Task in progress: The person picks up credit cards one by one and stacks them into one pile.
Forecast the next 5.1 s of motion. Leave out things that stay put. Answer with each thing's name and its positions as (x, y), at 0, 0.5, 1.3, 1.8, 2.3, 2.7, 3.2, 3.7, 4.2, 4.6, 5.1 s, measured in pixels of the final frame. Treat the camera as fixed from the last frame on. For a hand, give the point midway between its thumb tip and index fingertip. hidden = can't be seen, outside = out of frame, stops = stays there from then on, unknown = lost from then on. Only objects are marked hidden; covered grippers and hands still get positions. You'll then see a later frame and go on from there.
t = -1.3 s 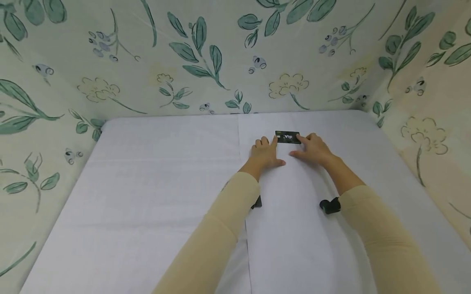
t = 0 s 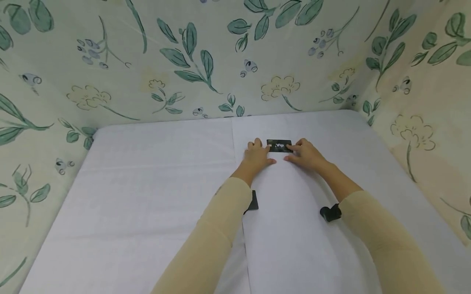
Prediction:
black VIP card: (280, 145) (279, 148) (276, 152) (277, 154) (276, 154) (277, 153) (277, 152) (277, 154) (276, 154) (274, 150) (268, 151)
left hand: (277, 153) (274, 154) (271, 151) (271, 152) (270, 153) (270, 152) (270, 151) (272, 154) (271, 153) (269, 150) (262, 150)

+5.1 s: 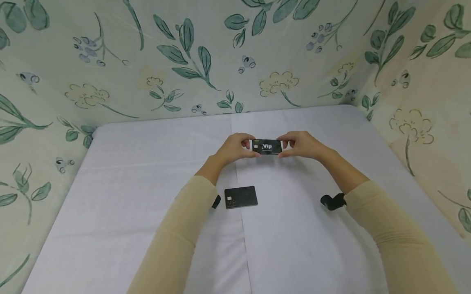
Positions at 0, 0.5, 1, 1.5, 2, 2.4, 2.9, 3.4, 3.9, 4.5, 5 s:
black VIP card: (266, 147) (257, 147) (249, 148) (244, 155) (243, 163) (242, 173) (242, 182) (241, 190) (242, 191) (240, 194) (240, 196)
left hand: (261, 147) (251, 147) (242, 149) (236, 158) (234, 167) (233, 177) (233, 188) (231, 195) (233, 196) (233, 200) (233, 201)
right hand: (282, 148) (272, 148) (265, 149) (261, 156) (260, 165) (260, 175) (261, 185) (258, 193) (258, 194) (256, 196) (255, 198)

